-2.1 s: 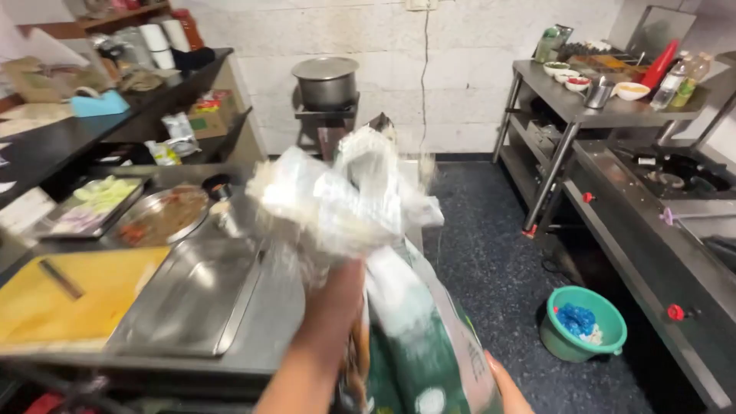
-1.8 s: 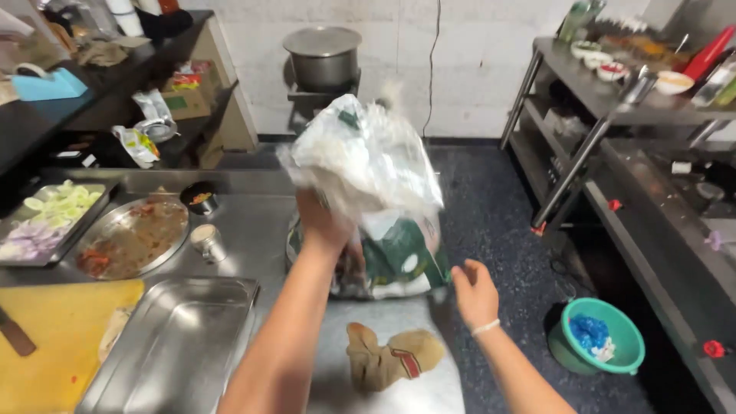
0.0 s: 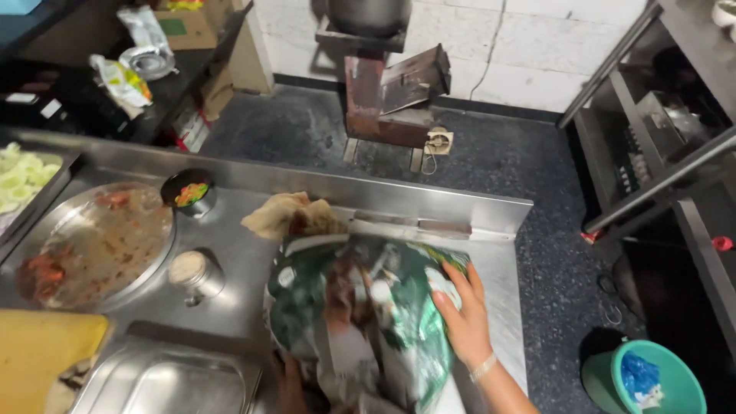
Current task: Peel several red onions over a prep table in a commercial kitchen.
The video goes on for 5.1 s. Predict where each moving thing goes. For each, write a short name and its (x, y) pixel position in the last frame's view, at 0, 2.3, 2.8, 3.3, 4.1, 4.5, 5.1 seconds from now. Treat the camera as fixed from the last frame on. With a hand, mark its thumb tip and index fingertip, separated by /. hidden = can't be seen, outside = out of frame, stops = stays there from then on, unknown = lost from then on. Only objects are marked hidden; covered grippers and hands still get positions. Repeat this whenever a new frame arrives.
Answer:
green and white sack of onions: (362, 328) (333, 386) (333, 386) (333, 386) (333, 386) (379, 391) (388, 358)
deep rectangular steel pan: (167, 385) outside outside outside stops
left hand: (334, 394)/(284, 354) outside outside outside outside outside/(312, 395) (312, 355)/(336, 356)

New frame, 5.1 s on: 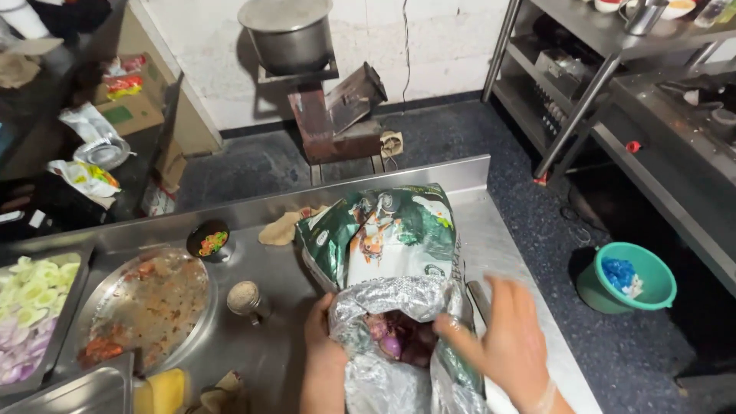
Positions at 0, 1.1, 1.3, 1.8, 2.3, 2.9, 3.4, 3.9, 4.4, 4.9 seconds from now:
green and white sack of onions: (389, 293) (399, 286) (398, 301) (390, 292) (379, 276) (380, 276) (379, 287) (379, 281) (372, 257) (382, 269)
kitchen knife: (480, 301) (480, 301) (480, 301) (480, 301) (480, 301) hidden hidden hidden hidden (511, 346)
left hand: (329, 296)/(347, 291) (377, 363)/(385, 342) (372, 349)/(381, 334) (387, 410)/(369, 389) (335, 333)/(336, 315) (351, 202)/(343, 192) (353, 253)/(353, 240) (318, 270)/(301, 263) (319, 255)/(297, 246) (393, 351)/(392, 332)
right hand: (446, 314)/(484, 276) (496, 329)/(445, 311) (499, 356)/(472, 345) (436, 371)/(467, 332) (452, 276)/(427, 269) (369, 212)/(381, 190) (380, 258)/(386, 225) (406, 250)/(424, 224) (404, 224)/(419, 198) (504, 377)/(523, 344)

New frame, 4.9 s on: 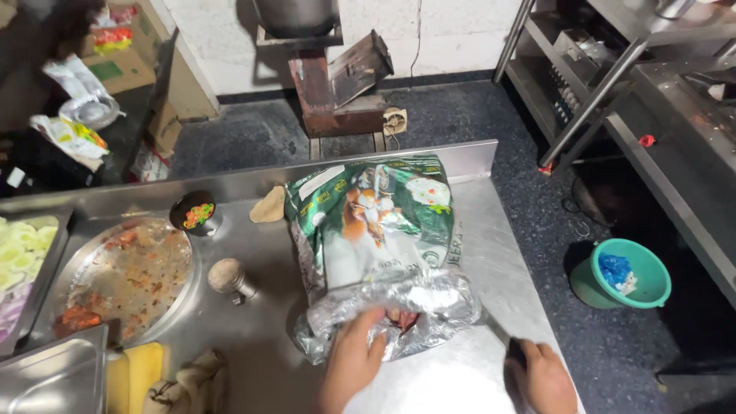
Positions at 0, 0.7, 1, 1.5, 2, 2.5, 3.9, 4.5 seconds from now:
kitchen knife: (506, 339) (484, 252) (453, 230) (438, 368) outside outside outside outside
red onion: hidden hidden hidden (338, 377) outside outside outside outside
left hand: (386, 338)/(386, 319) (368, 286)/(364, 274) (352, 290)/(350, 260) (330, 372)/(347, 346) (252, 407)/(290, 400) outside outside/(255, 404) outside/(249, 397)
right hand: (495, 368)/(517, 336) (405, 245)/(424, 212) (402, 241)/(416, 214) (439, 366)/(433, 365) outside outside (311, 412)/outside outside/(265, 412)

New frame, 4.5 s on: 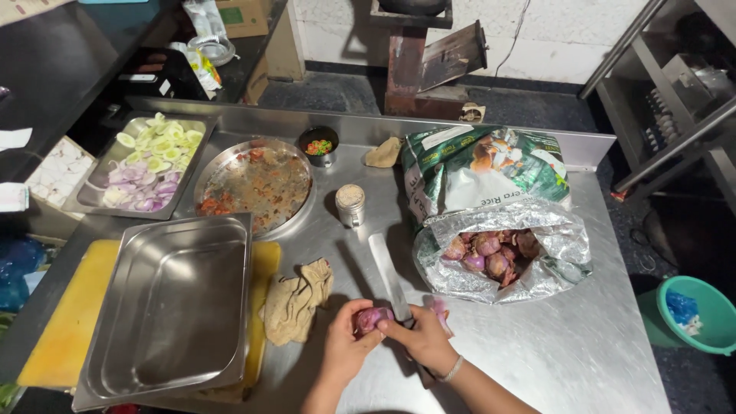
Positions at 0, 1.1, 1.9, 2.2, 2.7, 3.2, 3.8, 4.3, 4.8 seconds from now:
kitchen knife: (397, 299) (394, 308) (388, 310) (385, 310) (411, 302) (436, 297) (429, 331) (423, 324) (417, 318)
red onion: (371, 321) (375, 343) (389, 346) (390, 346) (392, 345) (366, 317) (357, 331) (395, 320) (407, 320)
left hand: (382, 333)/(371, 306) (370, 333)/(384, 326) (378, 326)/(390, 332) (376, 326)/(397, 323) (379, 332)/(390, 315) (368, 321)/(366, 296) (364, 329)/(361, 314) (390, 327)/(387, 308) (400, 336)/(405, 319)
right hand: (383, 326)/(387, 320) (399, 327)/(403, 332) (387, 362)/(395, 345) (394, 357)/(386, 357) (415, 327)/(417, 332) (433, 324)/(440, 332) (413, 319)/(400, 308) (411, 317)/(399, 309) unknown

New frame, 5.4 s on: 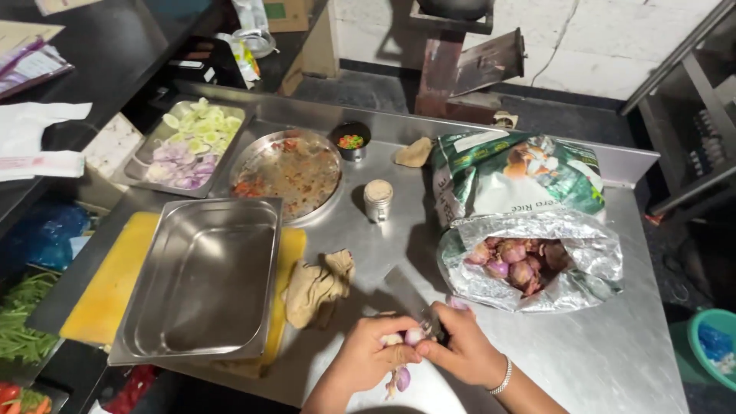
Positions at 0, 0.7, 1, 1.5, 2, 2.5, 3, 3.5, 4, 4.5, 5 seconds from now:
kitchen knife: (419, 308) (417, 296) (416, 290) (414, 283) (405, 292) (405, 297) (418, 286) (393, 278) (240, 240) (404, 286) (441, 304)
red onion: (403, 338) (389, 323) (382, 315) (374, 306) (384, 315) (388, 310) (374, 306) (369, 307) (345, 319) (377, 310) (388, 317)
peeled onion segment: hidden hidden hidden hidden hidden hidden hidden hidden (230, 268) (184, 296) (184, 296)
left hand: (418, 353)/(419, 332) (421, 305)/(414, 302) (383, 291)/(389, 288) (383, 313)/(383, 296) (398, 325)/(392, 306) (401, 312)/(391, 300) (380, 309)/(373, 295) (379, 313)/(373, 293) (346, 318)/(343, 306) (375, 315)/(373, 297) (392, 325)/(398, 301)
right hand: (417, 346)/(429, 331) (435, 320)/(426, 313) unknown

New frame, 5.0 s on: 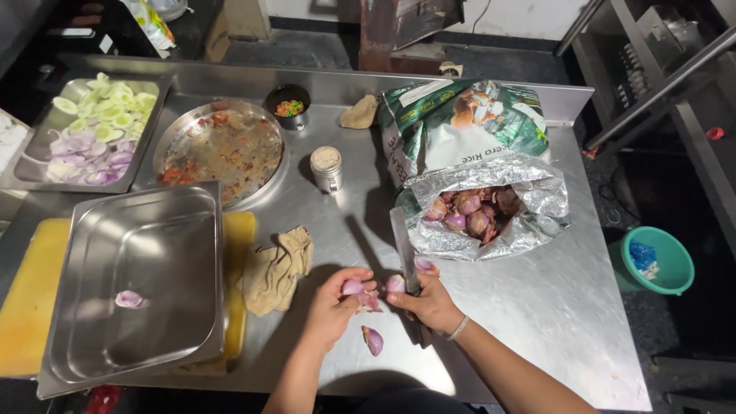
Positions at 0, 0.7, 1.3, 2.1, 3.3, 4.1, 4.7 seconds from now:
kitchen knife: (408, 270) (357, 291) (391, 285) (363, 285) (381, 277) (365, 261) (377, 259)
red onion: (357, 291) (355, 307) (380, 301) (365, 306) (372, 291) (360, 294) (355, 295)
left hand: (361, 298)/(366, 273) (338, 284)/(349, 280) (384, 301)/(389, 295) (351, 288)/(358, 279) (224, 280)/(200, 266) (364, 299)/(362, 283) (353, 301)/(353, 276)
right hand: (388, 298)/(391, 298) (369, 321)/(378, 296) (390, 299)/(392, 315) (360, 326)/(376, 310) (392, 281)/(392, 313) (373, 294)/(369, 293) (401, 281)/(398, 288)

